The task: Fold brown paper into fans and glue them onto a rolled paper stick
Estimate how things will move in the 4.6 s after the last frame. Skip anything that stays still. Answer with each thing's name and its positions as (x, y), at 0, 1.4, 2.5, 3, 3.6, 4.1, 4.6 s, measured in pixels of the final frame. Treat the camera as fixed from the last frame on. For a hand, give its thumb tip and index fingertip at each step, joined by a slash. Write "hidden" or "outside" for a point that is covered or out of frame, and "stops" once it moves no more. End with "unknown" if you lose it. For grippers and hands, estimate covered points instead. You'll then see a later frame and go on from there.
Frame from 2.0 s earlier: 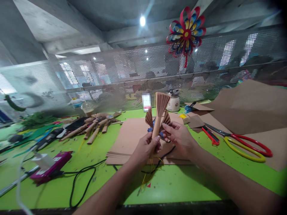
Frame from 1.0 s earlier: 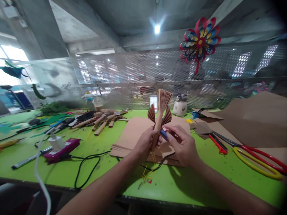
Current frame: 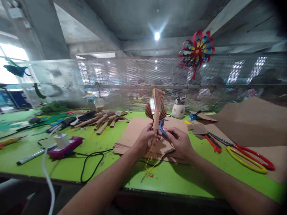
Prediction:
rolled paper stick with pleated fans: (157, 119) (163, 122) (162, 121) (159, 121) (155, 121) (153, 119) (155, 120)
left hand: (157, 137)/(159, 126) (167, 136)/(168, 131) (165, 134)/(167, 127) (156, 124)/(164, 128) (151, 122)/(160, 124) (151, 124)/(158, 122) (156, 124)/(159, 127)
right hand: (166, 133)/(164, 133) (168, 135)/(163, 137) (170, 130)/(171, 136) (172, 127)/(172, 130) (177, 122)/(179, 125) (181, 193)/(181, 194) (169, 138)/(167, 142)

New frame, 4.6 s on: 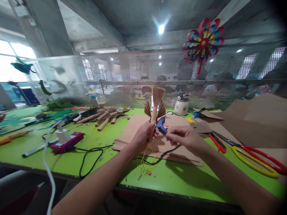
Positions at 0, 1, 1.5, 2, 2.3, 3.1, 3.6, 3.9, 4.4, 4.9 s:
rolled paper stick with pleated fans: (154, 117) (155, 113) (153, 111) (148, 112) (147, 112) (153, 114) stops
blue hot glue gun: (161, 126) (162, 126) (165, 121) (190, 109) (187, 117) (179, 120) stops
left hand: (155, 122)/(159, 124) (156, 121)/(156, 122) (155, 121)/(154, 127) (151, 120)/(150, 122) (152, 119)/(150, 122) (154, 122)/(155, 125) stops
right hand: (168, 136)/(166, 140) (162, 132)/(165, 132) (168, 130)/(167, 125) (185, 117)/(183, 110) (186, 123)/(179, 121) (181, 124)/(173, 125) (181, 123)/(173, 126) stops

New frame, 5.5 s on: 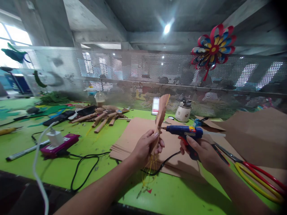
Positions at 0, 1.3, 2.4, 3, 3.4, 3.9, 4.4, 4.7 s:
right hand: (187, 138)/(180, 141) (185, 138)/(180, 143) (185, 139)/(185, 151) (184, 141)/(185, 152) (182, 142)/(180, 147) (185, 141)/(185, 150) (185, 144)/(185, 147) (186, 145)/(187, 152)

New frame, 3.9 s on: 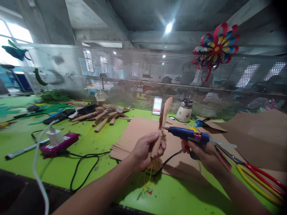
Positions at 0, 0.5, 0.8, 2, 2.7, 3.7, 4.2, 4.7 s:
right hand: (187, 142)/(187, 151) (187, 145)/(187, 148) (188, 146)/(189, 153) (189, 146)/(190, 153) (188, 145)/(186, 149) (187, 147)/(185, 147) (190, 147)/(190, 146) (189, 149)/(188, 147)

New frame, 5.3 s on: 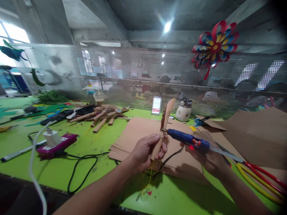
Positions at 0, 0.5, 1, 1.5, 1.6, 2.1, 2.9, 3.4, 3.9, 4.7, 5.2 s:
rolled paper stick with pleated fans: (162, 130) (162, 130) (159, 127) (155, 122) (155, 123) (158, 126) (172, 127) (169, 128) stops
blue hot glue gun: (189, 140) (190, 142) (199, 133) (181, 128) (174, 125) (170, 128) (174, 131) stops
left hand: (160, 135)/(166, 138) (160, 135)/(165, 138) (157, 134)/(163, 135) (155, 130)/(159, 129) (155, 130)/(159, 130) (158, 132)/(162, 133) (169, 141)/(168, 143) (167, 139)/(168, 144) (164, 137)/(168, 142) (163, 137)/(167, 143) (164, 138)/(166, 144)
right hand: (188, 148)/(186, 147) (188, 149)/(185, 146) (195, 140)/(190, 138) (178, 131)/(180, 129) (175, 129)/(175, 126) (173, 135)/(173, 129) (179, 130)/(178, 119) (174, 137)/(178, 133) (168, 144)/(168, 141) (174, 143)/(168, 133) (172, 144)/(167, 132)

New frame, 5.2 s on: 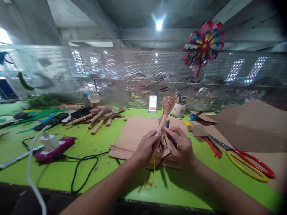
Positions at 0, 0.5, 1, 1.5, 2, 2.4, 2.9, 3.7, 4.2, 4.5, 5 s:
rolled paper stick with pleated fans: (163, 124) (163, 123) (163, 123) (163, 124) (163, 124) (164, 125) (165, 125) (169, 127) (171, 128) (169, 130) (167, 131)
left hand: (161, 134)/(163, 139) (161, 134)/(164, 139) (162, 134)/(163, 139) (161, 134)/(163, 139) (161, 133)/(163, 139) (158, 131)/(165, 135) (157, 134)/(165, 137) (166, 137)/(172, 138) (168, 139)/(168, 139) (168, 138)/(170, 143) (165, 139)/(171, 136)
right hand: (168, 138)/(163, 128) (168, 140)/(163, 127) (168, 138)/(163, 127) (168, 138)/(163, 128) (172, 135)/(166, 126) (174, 127)/(172, 124) (172, 125)/(167, 131) (170, 130)/(166, 134) (177, 128)/(173, 125) (170, 136)/(163, 131) (171, 136)/(162, 130)

